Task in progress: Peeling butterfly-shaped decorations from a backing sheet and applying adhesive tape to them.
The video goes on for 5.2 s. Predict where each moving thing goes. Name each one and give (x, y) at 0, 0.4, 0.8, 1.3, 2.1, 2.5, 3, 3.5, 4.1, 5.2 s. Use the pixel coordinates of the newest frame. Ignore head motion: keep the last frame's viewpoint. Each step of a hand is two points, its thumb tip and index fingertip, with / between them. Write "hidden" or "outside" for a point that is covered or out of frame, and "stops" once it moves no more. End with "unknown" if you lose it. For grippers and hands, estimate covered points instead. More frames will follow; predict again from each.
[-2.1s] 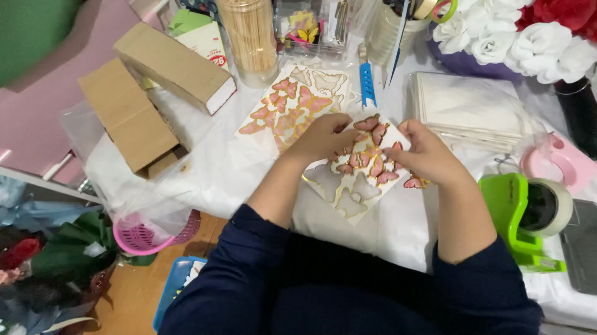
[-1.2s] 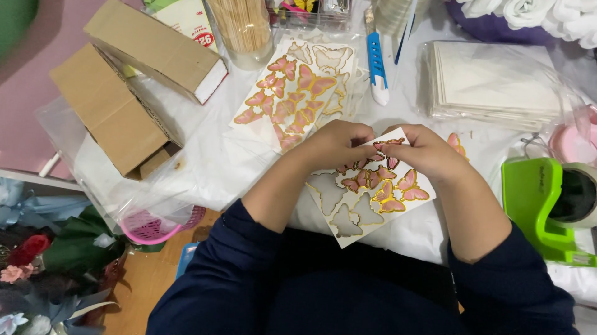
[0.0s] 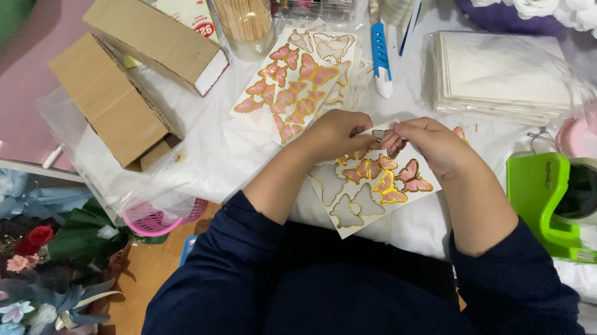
butterfly backing sheet, partly emptied: (375, 180) (375, 177) (367, 173) (368, 172) (365, 166) (366, 161) (358, 164) (346, 151) stops
pink and gold paper butterfly: (392, 142) (392, 138) (384, 130) (380, 127) (377, 131) (388, 123) (374, 119) (348, 87) (240, 125) (222, 116)
left hand: (371, 140)/(368, 142) (388, 141)/(375, 129) (373, 127)/(365, 128) (370, 126)/(364, 128) (374, 130)/(363, 134) (377, 119)/(361, 127) (356, 113)/(354, 116) (330, 91)/(330, 94) (226, 127)/(229, 130) (206, 120)/(210, 123)
right hand: (392, 128)/(386, 141) (385, 117)/(387, 138) (400, 125)/(395, 123) (397, 126)/(392, 127) (401, 115)/(397, 128) (407, 119)/(398, 117) (369, 153)/(387, 123) (369, 153)/(377, 121) (294, 131)/(293, 121) (327, 132)/(342, 116)

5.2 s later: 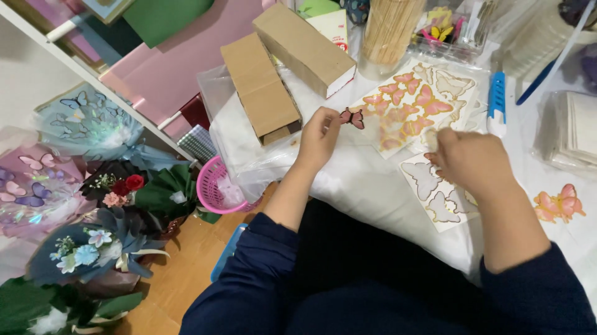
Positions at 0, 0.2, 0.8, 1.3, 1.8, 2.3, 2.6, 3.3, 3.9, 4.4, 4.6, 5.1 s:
pink and gold paper butterfly: (352, 118) (348, 118) (445, 164) (529, 197) (591, 172) (579, 150) (569, 156) (538, 150) (554, 136) (559, 137) stops
thin clear plastic stick: hidden hidden (496, 207) (557, 211) (574, 210) (563, 189) (550, 192) hidden hidden hidden hidden hidden
left hand: (337, 118)/(339, 122) (334, 118)/(332, 119) (429, 168)/(440, 171) (536, 205)/(531, 192) (583, 172)/(587, 170) (576, 157)/(576, 156) (565, 164)/(556, 168) (537, 150)/(531, 155) (550, 147)/(543, 151) (557, 151)/(548, 153) stops
right hand: (432, 156)/(452, 146) (509, 188)/(492, 170) (505, 192)/(513, 197) (555, 205)/(594, 224) (573, 221)/(545, 248) (546, 208)/(522, 232) (532, 212)/(513, 236) (520, 221)/(514, 231) outside outside outside outside

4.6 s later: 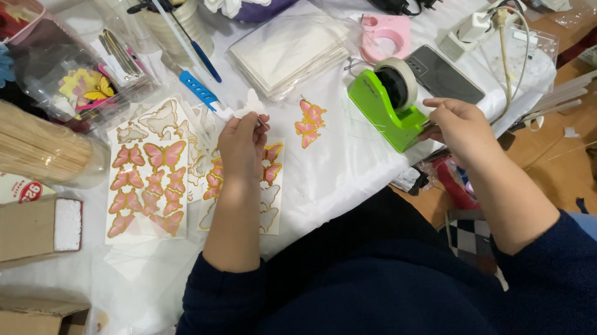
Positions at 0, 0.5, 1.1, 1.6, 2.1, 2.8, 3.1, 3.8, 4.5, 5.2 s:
pink and gold paper butterfly: (244, 107) (245, 106) (246, 106) (246, 107) (269, 118) (265, 119) (254, 117) (259, 114) (266, 112) (273, 115)
piece of clear tape: hidden (426, 119) (428, 122) (421, 144) (370, 133) (266, 111) (254, 107) (269, 106) (273, 111) hidden
left hand: (254, 116)/(253, 121) (253, 116)/(253, 122) (253, 116)/(257, 119) (256, 117)/(257, 121) (275, 124)/(271, 139) (273, 124)/(263, 144) (269, 119)/(260, 139) (267, 121)/(269, 132) (274, 120)/(271, 132) (274, 126)/(268, 139)
right hand: (433, 111)/(434, 126) (431, 122)/(436, 137) (433, 128)/(434, 137) (427, 141)/(425, 157) (370, 144)/(368, 140) (278, 113)/(245, 82) (266, 114)/(231, 75) (287, 106)/(282, 107) (280, 113)/(254, 94) (280, 116)/(262, 86)

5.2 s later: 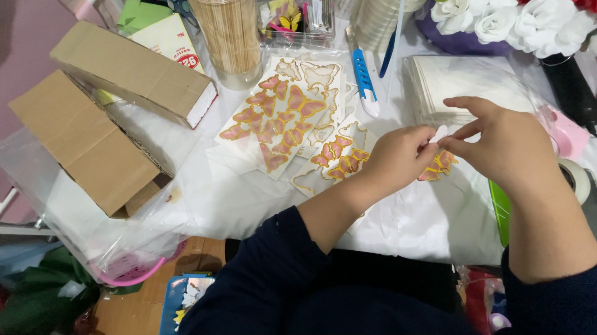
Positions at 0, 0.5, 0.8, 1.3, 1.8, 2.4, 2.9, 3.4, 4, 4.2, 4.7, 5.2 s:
butterfly backing sheet, partly emptied: (338, 165) (338, 165) (338, 165) (338, 165) (338, 165) (338, 165) (338, 165) (338, 165) (347, 181) (360, 174) (357, 193) (363, 199)
pink and gold paper butterfly: (438, 136) (444, 140) (445, 138) (431, 127) (434, 130) (448, 130) (461, 181) (454, 184) hidden hidden hidden hidden
small pink and gold paper butterfly: hidden hidden hidden hidden hidden hidden hidden hidden hidden (353, 144) (358, 160) (361, 173)
thin clear plastic stick: hidden hidden hidden (405, 175) (412, 183) (425, 175) hidden hidden hidden hidden hidden hidden
emptied sheet with butterfly holes: hidden hidden hidden hidden hidden (355, 127) (355, 127) (355, 127) (355, 127) (353, 101) (348, 106) (348, 106)
left hand: (430, 145)/(417, 152) (440, 151)/(423, 156) (443, 144)/(422, 156) (428, 129)/(423, 138) (430, 134)/(428, 141) (443, 141)/(439, 144) (421, 125)/(423, 121) (419, 122)/(429, 123) (334, 167)/(329, 133) (344, 147)/(340, 140) (358, 161)/(354, 159) (354, 169)/(358, 166)
right hand: (448, 141)/(447, 106) (446, 147)/(465, 121) (448, 153)/(459, 151) (423, 167)/(420, 158) (414, 171)/(410, 165) (425, 166)/(422, 162) (470, 190)/(477, 196) (452, 196)/(464, 197) (377, 174)/(393, 154) (393, 168)/(404, 161) (362, 157)/(363, 144) (366, 174)/(364, 164)

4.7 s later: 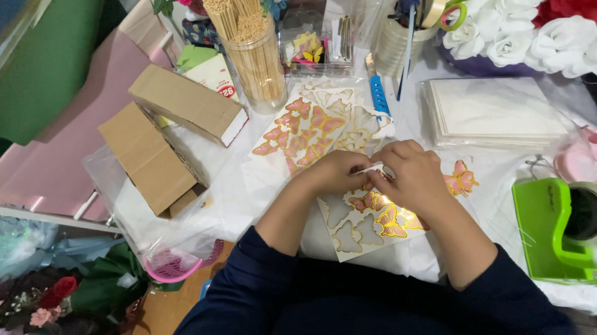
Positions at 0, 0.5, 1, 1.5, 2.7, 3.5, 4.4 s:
butterfly backing sheet, partly emptied: (371, 209) (377, 216) (375, 216) (368, 214) (368, 200) (360, 203) (360, 200)
small pink and gold paper butterfly: (369, 177) (373, 190) (378, 187) (372, 185) (377, 172) (369, 152) (248, 246)
left hand: (369, 178)/(367, 176) (365, 186)/(370, 183) (368, 184)/(367, 179) (365, 179)/(364, 174) (370, 175)/(363, 174) (366, 155)/(360, 150) (244, 247)/(239, 242)
right hand: (372, 175)/(374, 162) (377, 191)/(377, 182) (379, 194)/(377, 189) (379, 189)/(376, 192) (390, 173)/(390, 172) (379, 191)/(382, 165) (313, 179)/(316, 182)

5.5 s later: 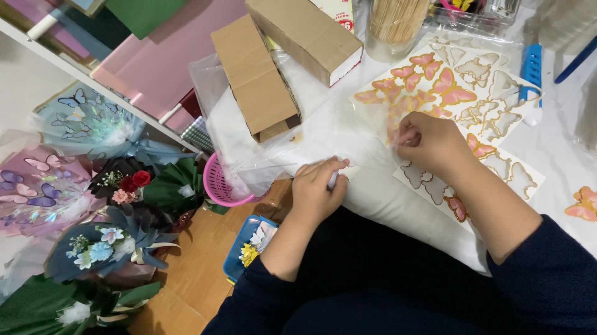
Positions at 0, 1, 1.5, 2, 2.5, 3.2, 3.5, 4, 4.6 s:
small pink and gold paper butterfly: (346, 174) (348, 173) (351, 163) (517, 122) (528, 89) (527, 91) (528, 99) (536, 107) (539, 115)
thin clear plastic stick: hidden hidden hidden hidden (553, 132) (520, 139) (513, 144) (525, 147) (517, 152)
left hand: (341, 174)/(344, 166) (341, 173)/(346, 165) (352, 164)/(348, 158) (509, 130)/(512, 112) (518, 94)/(514, 87) (531, 98)/(526, 93) (530, 107)/(529, 93) (532, 114)/(538, 103) (537, 125)/(542, 110)
right hand: (401, 150)/(402, 139) (406, 141)/(405, 140) (490, 161)/(498, 159) (575, 155)/(551, 151) (562, 148)/(535, 164) (518, 163)/(502, 162) (511, 159)/(501, 161) (512, 159)/(502, 161) (508, 164)/(498, 182)

